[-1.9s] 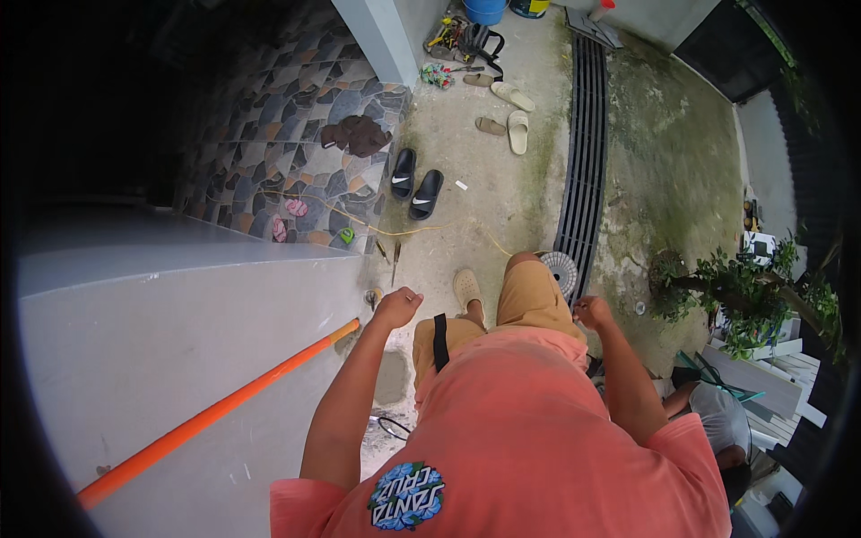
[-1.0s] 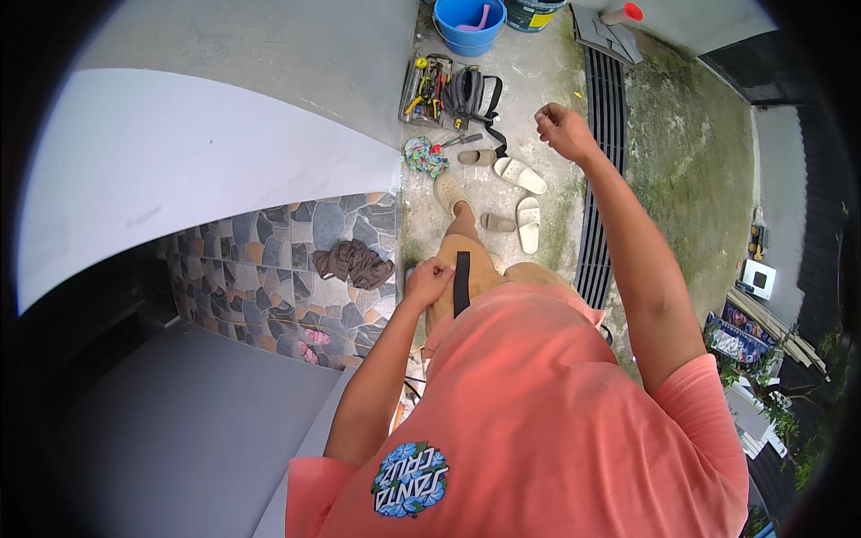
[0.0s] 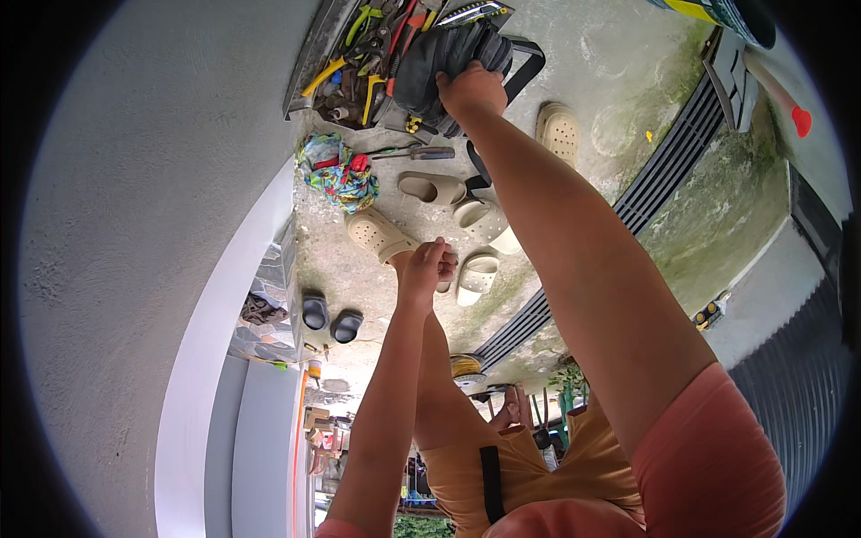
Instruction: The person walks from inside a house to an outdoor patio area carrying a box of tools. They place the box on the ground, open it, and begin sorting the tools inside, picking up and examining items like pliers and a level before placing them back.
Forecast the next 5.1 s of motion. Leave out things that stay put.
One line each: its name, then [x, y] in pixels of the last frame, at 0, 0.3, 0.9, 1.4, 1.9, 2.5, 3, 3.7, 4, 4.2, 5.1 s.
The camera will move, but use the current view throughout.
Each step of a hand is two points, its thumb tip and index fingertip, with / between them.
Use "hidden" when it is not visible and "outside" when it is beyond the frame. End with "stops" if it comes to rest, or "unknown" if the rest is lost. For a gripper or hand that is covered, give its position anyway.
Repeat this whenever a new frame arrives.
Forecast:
metal toolbox with tools: [374, 61] [374, 61] [374, 61] [374, 61] [374, 61] [398, 46] [401, 52] [513, 476] outside outside [425, 479]
black sling bag: [451, 67] [476, 90] [507, 139] [528, 158] stops
dark-handled chisel: [417, 153] [417, 153] [417, 153] [416, 153] [390, 164] [351, 67] hidden hidden hidden hidden hidden
left hand: [438, 240]/[448, 251] [437, 196]/[442, 205] [424, 150]/[427, 154] [405, 150]/[415, 158] [398, 159]/[386, 162] [331, 55]/[309, 42] [328, 73]/[320, 63] [462, 507]/[431, 498] outside/[491, 531] [502, 537]/[490, 528] [451, 479]/[453, 477]
right hand: [439, 77]/[473, 78] [489, 105]/[505, 110] [505, 165]/[518, 163] [455, 96]/[462, 102] [452, 86]/[460, 91] [455, 66]/[455, 69] [451, 71]/[450, 70] [621, 413]/[615, 371] [587, 530]/[586, 503] outside/[507, 527] [409, 475]/[406, 469]

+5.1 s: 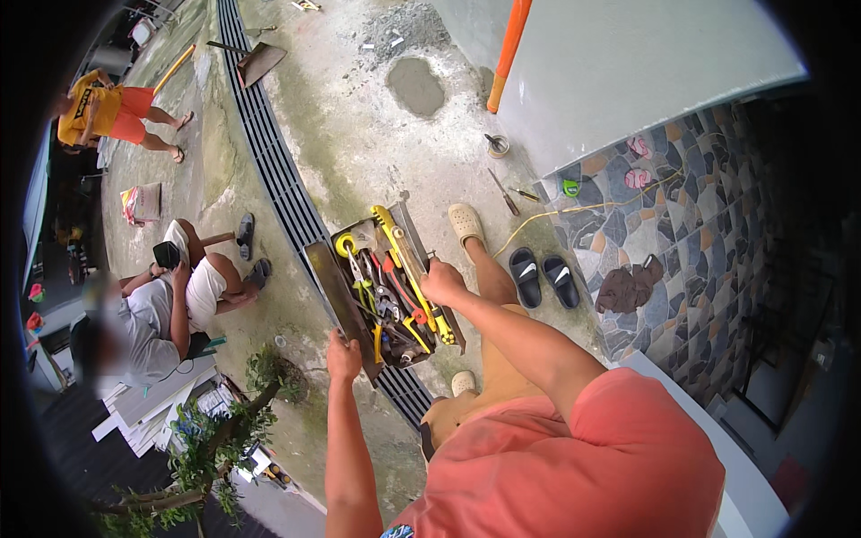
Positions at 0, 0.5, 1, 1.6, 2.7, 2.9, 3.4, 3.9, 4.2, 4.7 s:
metal toolbox with tools: [383, 289] [398, 212] [410, 202] [409, 209] [405, 203] [385, 181] [293, 59] [209, 24] [180, 16] [153, 32]
long brown-handled file: [504, 192] [504, 192] [504, 192] [498, 186] [425, 176] [415, 147] [319, 9] outside outside [170, 9]
small black and yellow screwdriver: [526, 194] [526, 194] [526, 194] [508, 194] [427, 204] [417, 179] [313, 38] [219, 12] [188, 1] [154, 27]
left hand: [353, 334]/[337, 322] [379, 239]/[368, 236] [388, 227]/[381, 223] [393, 225]/[383, 224] [377, 221]/[371, 222] [350, 202]/[345, 205] [236, 83]/[236, 90] [174, 35]/[172, 41] [147, 33]/[148, 39] [131, 44]/[131, 49]
right hand: [425, 275]/[434, 268] [415, 194]/[422, 192] [437, 186]/[449, 182] [493, 200]/[503, 192] [422, 184]/[431, 185] [410, 154]/[421, 155] [298, 15]/[311, 17] outside outside [155, 16]/[161, 16]

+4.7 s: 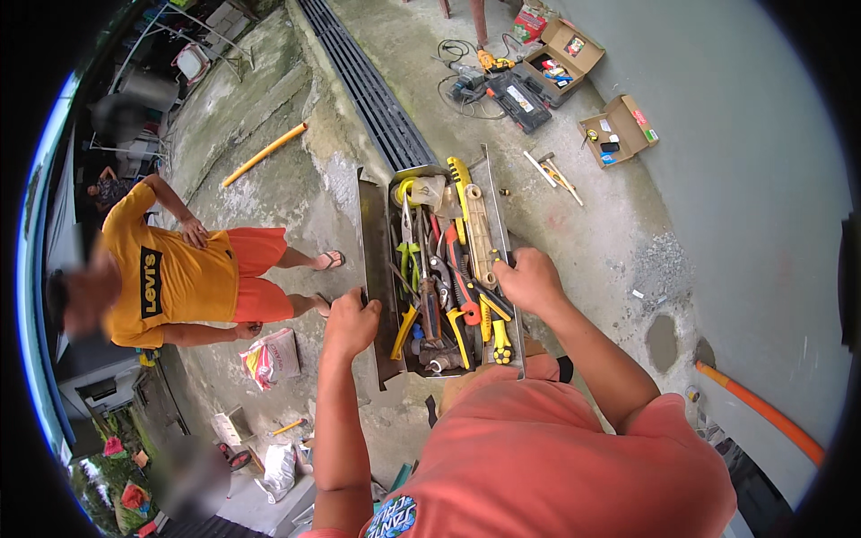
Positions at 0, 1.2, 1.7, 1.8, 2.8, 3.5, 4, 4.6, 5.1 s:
metal toolbox with tools: [444, 272] [474, 125] [491, 151] [492, 152] [490, 155] [490, 151] [488, 152] [496, 153] [496, 153]
long brown-handled file: [498, 215] [500, 130] [510, 156] [510, 156] hidden hidden hidden hidden hidden
small black and yellow screwdriver: [494, 300] [471, 138] [490, 158] [490, 158] [490, 158] [490, 158] [490, 158] [490, 158] hidden
trowel with black and yellow handle: [471, 191] [471, 191] [471, 191] [471, 191] [526, 208] [520, 190] stops
left hand: [376, 303]/[366, 304] [456, 105]/[456, 101] [474, 132]/[475, 129] [474, 132]/[475, 129] [484, 128]/[477, 134] [481, 122]/[478, 122] [475, 123]/[471, 124] [476, 122]/[476, 121] [479, 138]/[482, 136]
right hand: [499, 264]/[516, 272] [481, 139]/[482, 148] [496, 161]/[498, 173] [499, 161]/[500, 174] [530, 197]/[530, 207] [505, 176]/[500, 178] [504, 170]/[498, 179] [523, 167]/[524, 175] [510, 164]/[519, 176]

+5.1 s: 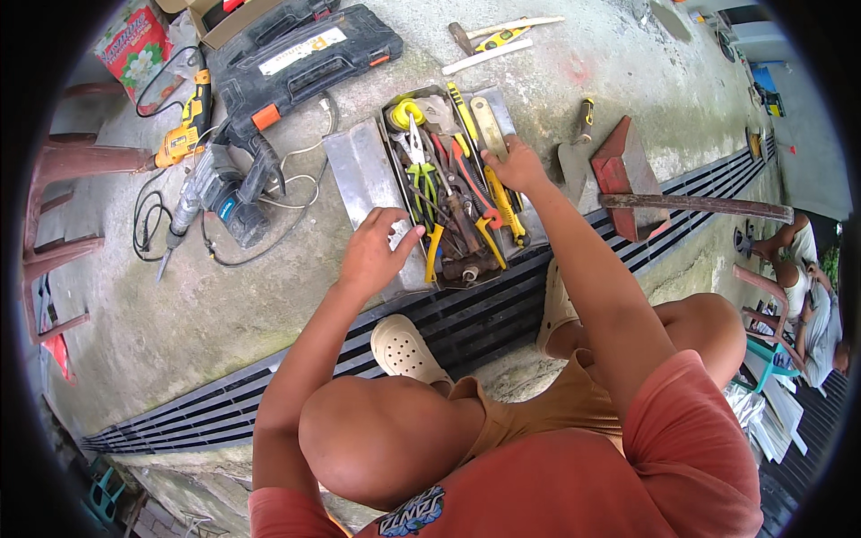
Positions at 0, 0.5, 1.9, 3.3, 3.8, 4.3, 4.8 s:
hammer with pale handle: [498, 30] [498, 30] [491, 54] [616, 205] [435, 165] [406, 168] [436, 175]
yellow-handled tin snips: [436, 235] [446, 223] [426, 221] [486, 171] [418, 34] [385, 34] [434, 37]
left hand: [419, 230]/[404, 220] [449, 211]/[437, 220] [488, 143]/[460, 152] [465, 160]/[488, 134] [381, 17]/[379, 11] outside [397, 29]/[399, 18]
right hand: [483, 154]/[507, 143] [466, 209]/[500, 190] [478, 33]/[507, 42] [555, 246]/[551, 236] [451, 247]/[444, 236] [425, 218]/[435, 179] [440, 202]/[451, 184]

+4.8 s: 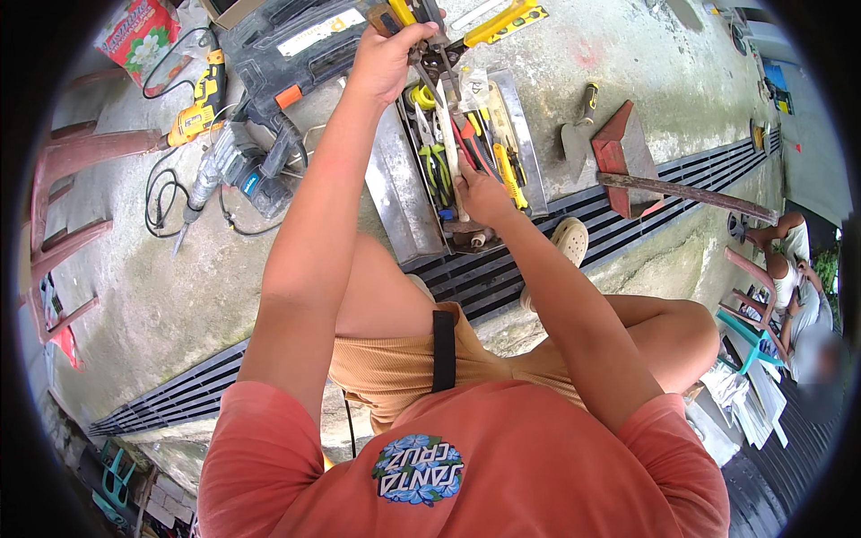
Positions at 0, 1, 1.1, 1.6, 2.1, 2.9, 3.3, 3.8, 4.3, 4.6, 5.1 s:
hammer with pale handle: [451, 148] [450, 124] stops
yellow-handled tin snips: [468, 40] [524, 148] [554, 141] [548, 111] [587, 132] [650, 170] [732, 210] [683, 209] [631, 167] [537, 148] [451, 180]
left hand: [433, 28]/[433, 15] [451, 157]/[485, 142] [460, 159]/[477, 158] [510, 68]/[546, 100] [573, 125]/[561, 89] [620, 176]/[623, 122] [649, 166]/[661, 145] [581, 143]/[577, 124] [743, 248]/[729, 170] [495, 289]/[463, 241] [503, 298]/[477, 217]
right hand: [456, 177]/[466, 159] [532, 166]/[529, 146] [551, 163]/[549, 145] [508, 149]/[519, 129] [586, 159]/[554, 135] [637, 209]/[611, 184] [674, 221]/[650, 190] [571, 165]/[549, 187] [512, 152]/[506, 190] [487, 153]/[469, 125] [449, 219]/[445, 219]

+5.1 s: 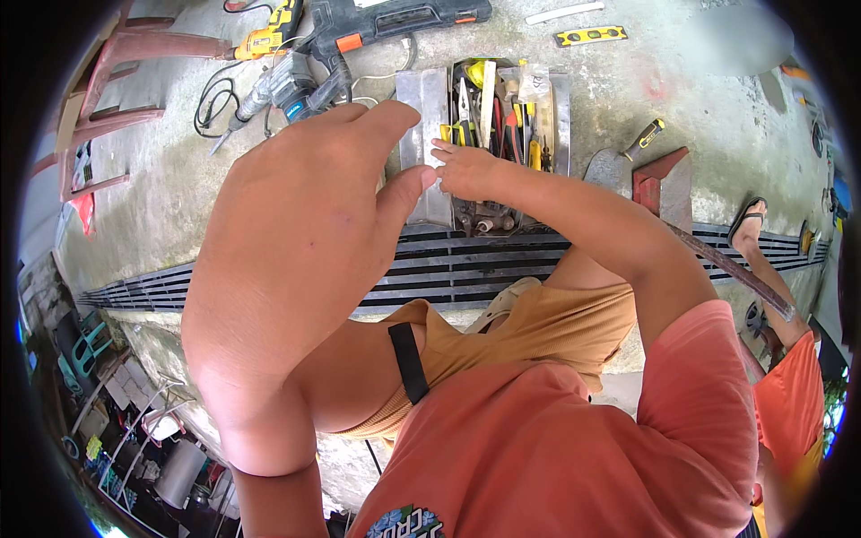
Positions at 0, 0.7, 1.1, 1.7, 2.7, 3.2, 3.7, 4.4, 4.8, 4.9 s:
dark-handled chisel: hidden hidden hidden hidden [507, 173] [515, 159] [527, 82] [519, 162] [534, 177] [534, 177]
small clear plastic packet: [534, 81] [534, 81] [534, 81] [534, 81] [534, 81] [534, 81] [534, 81] [534, 81] [524, 80] [517, 70]
left hand: [412, 192]/[406, 126] [444, 182]/[434, 116] [430, 156]/[409, 96] [395, 175]/[368, 105] [414, 158]/[368, 106] [427, 180]/[389, 116] [440, 199]/[405, 130] [467, 210]/[437, 136] [466, 214]/[434, 142] [480, 217]/[447, 143]
right hand: [460, 188]/[457, 188] [466, 173]/[464, 170] [463, 189]/[453, 175] [455, 97]/[470, 101] [496, 186]/[514, 186] [513, 169]/[531, 157] [515, 57]/[533, 63] [510, 95]/[520, 82] [516, 78]/[521, 79] [514, 74]/[514, 73]

